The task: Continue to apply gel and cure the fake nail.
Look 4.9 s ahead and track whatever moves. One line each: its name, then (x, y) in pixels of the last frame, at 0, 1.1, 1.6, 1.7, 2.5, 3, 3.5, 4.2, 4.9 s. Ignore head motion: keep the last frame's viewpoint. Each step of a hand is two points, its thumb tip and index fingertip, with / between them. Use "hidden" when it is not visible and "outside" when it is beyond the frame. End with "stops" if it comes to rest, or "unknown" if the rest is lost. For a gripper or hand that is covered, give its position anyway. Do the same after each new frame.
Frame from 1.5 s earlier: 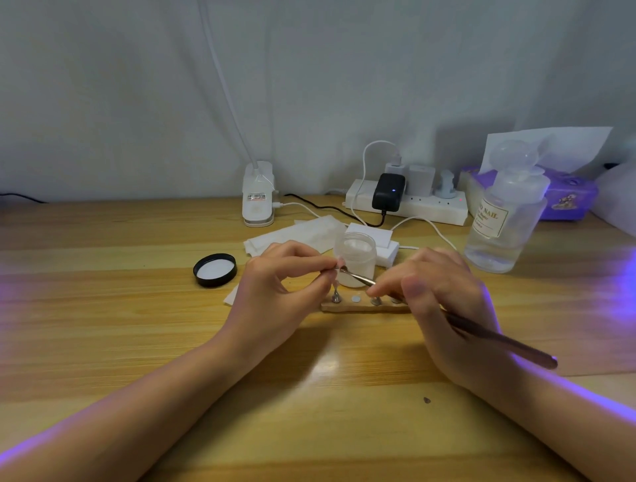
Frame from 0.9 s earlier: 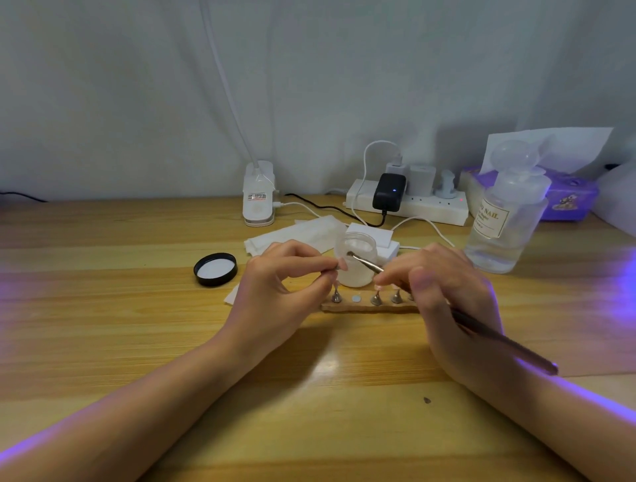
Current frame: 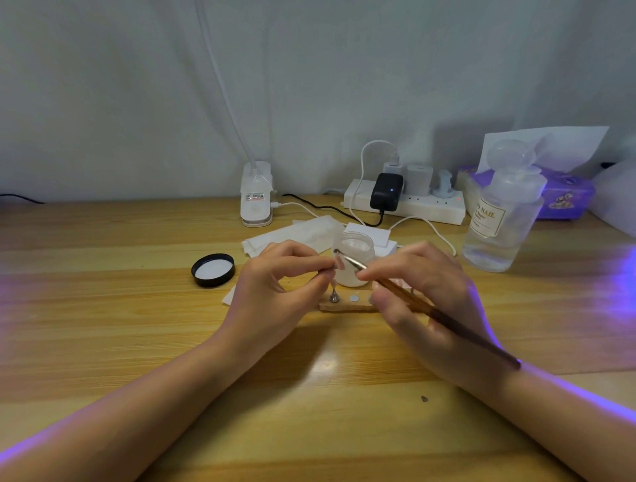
brown-handled nail brush: (428, 309) (451, 324) (429, 317) (436, 324) (436, 320) (453, 318) (448, 313) (436, 326) (439, 332)
right hand: (377, 279)/(358, 273) (402, 270)/(369, 289) (376, 283)/(360, 280) (379, 283)/(363, 291) (386, 272)/(364, 285) (407, 267)/(374, 292) (405, 266)/(373, 282) (389, 278)/(361, 292) (385, 283)/(361, 293)

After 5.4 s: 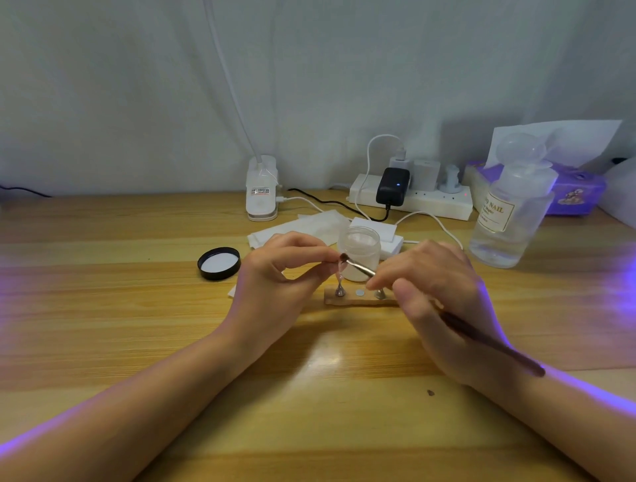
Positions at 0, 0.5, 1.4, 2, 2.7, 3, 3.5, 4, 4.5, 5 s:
brown-handled nail brush: (443, 315) (455, 297) (455, 313) (444, 322) (442, 321) (468, 314) (456, 321) (446, 329) (454, 318) (463, 318)
right hand: (395, 271)/(368, 282) (415, 252)/(380, 270) (411, 258)/(376, 276) (409, 268)/(371, 289) (396, 275)/(367, 283) (421, 254)/(386, 283) (418, 260)/(372, 281) (408, 272)/(370, 289) (415, 261)/(375, 282) (422, 255)/(378, 285)

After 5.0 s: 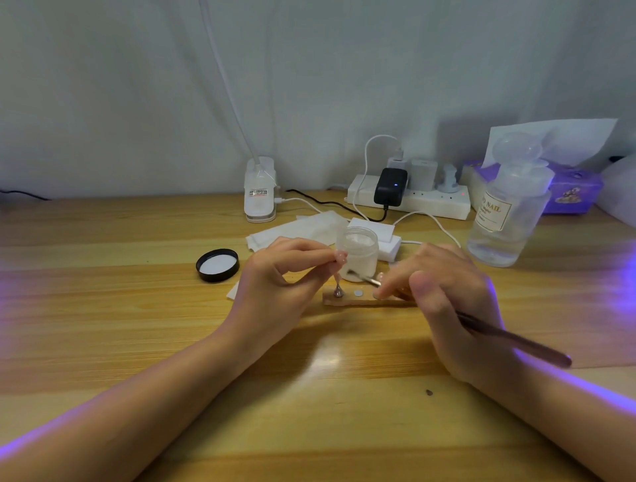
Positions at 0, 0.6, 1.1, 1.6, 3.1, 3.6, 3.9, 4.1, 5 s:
brown-handled nail brush: (460, 318) (463, 315) (447, 308) (432, 312) (455, 316) (441, 314) (459, 321) (437, 312) (449, 320)
right hand: (418, 255)/(376, 285) (414, 255)/(379, 280) (404, 262)/(372, 272) (390, 271)/(365, 274) (406, 262)/(376, 283) (396, 268)/(369, 277) (404, 272)/(379, 293) (396, 270)/(368, 276) (400, 268)/(373, 288)

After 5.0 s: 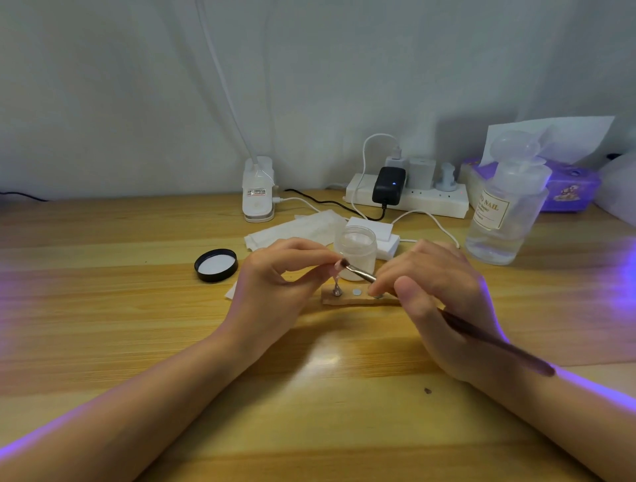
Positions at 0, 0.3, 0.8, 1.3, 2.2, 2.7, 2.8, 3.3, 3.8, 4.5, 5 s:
brown-handled nail brush: (447, 318) (449, 319) (446, 320) (447, 313) (452, 314) (462, 308) (462, 309) (449, 309) (442, 305) (461, 315) (459, 310)
right hand: (398, 267)/(371, 287) (399, 265)/(371, 287) (396, 265)/(365, 287) (400, 260)/(370, 282) (408, 261)/(374, 287) (420, 255)/(380, 286) (419, 256)/(380, 284) (406, 261)/(371, 273) (404, 260)/(366, 265) (412, 254)/(372, 283) (412, 255)/(374, 276)

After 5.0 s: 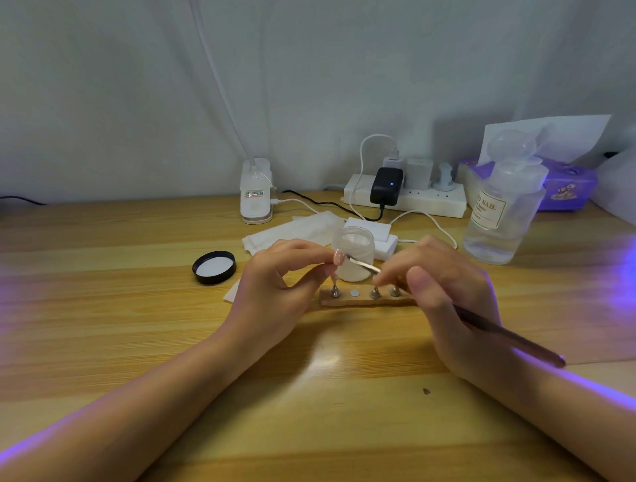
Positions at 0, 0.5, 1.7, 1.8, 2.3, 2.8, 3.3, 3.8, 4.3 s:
brown-handled nail brush: (456, 310) (433, 304) (437, 311) (433, 311) (450, 317) (453, 320) (453, 287) (424, 286) (412, 289)
pink fake nail on metal stand: (338, 257) (339, 256) (340, 256) (338, 258) (338, 256) (336, 254) (335, 259) (348, 266) (358, 271)
left hand: (335, 266)/(347, 243) (334, 265)/(348, 246) (339, 266)/(349, 249) (338, 267)/(348, 249) (335, 265)/(348, 247) (334, 263)/(345, 243) (345, 266)/(345, 256) (346, 274)/(354, 249) (365, 291)/(363, 260)
right hand: (409, 256)/(371, 277) (393, 260)/(362, 266) (390, 267)/(367, 274) (387, 268)/(367, 279) (394, 269)/(377, 288) (390, 272)/(376, 290) (427, 232)/(384, 240) (358, 280)/(365, 244) (355, 280)/(359, 255)

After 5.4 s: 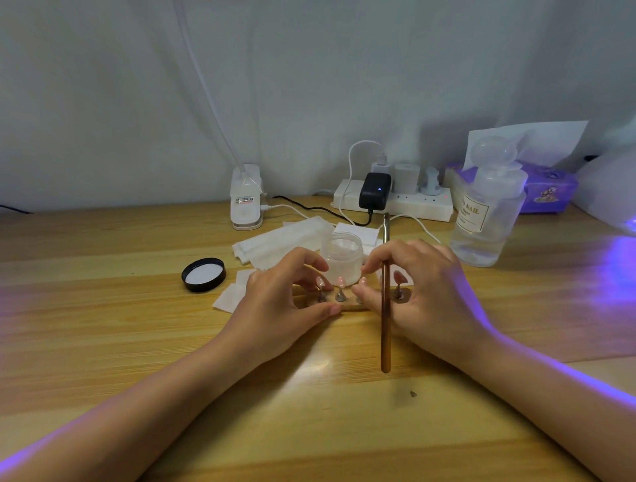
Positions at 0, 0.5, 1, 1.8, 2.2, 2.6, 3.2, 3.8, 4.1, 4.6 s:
brown-handled nail brush: (386, 290) (382, 301) (383, 301) (470, 225) (378, 196) (382, 188) (421, 197) (442, 203) (455, 271) (434, 302)
pink white-dotted fake nail on metal stand: (362, 286) (360, 291) (345, 287) (333, 267) (326, 263) (323, 261) (324, 260) (323, 260) (328, 261) (327, 264)
left hand: (346, 310)/(333, 272) (346, 308)/(336, 266) (352, 302)/(343, 284) (333, 275)/(338, 252) (327, 274)/(333, 251) (327, 273)/(332, 252) (325, 272)/(332, 251) (323, 270)/(330, 248) (325, 271)/(335, 250) (326, 271)/(335, 247)
right hand: (350, 290)/(363, 269) (347, 293)/(356, 276) (339, 295)/(345, 266) (426, 181)/(381, 209) (326, 198)/(355, 213) (340, 173)/(363, 198) (389, 171)/(397, 200) (416, 171)/(414, 200) (421, 220)/(384, 241) (403, 248)/(361, 279)

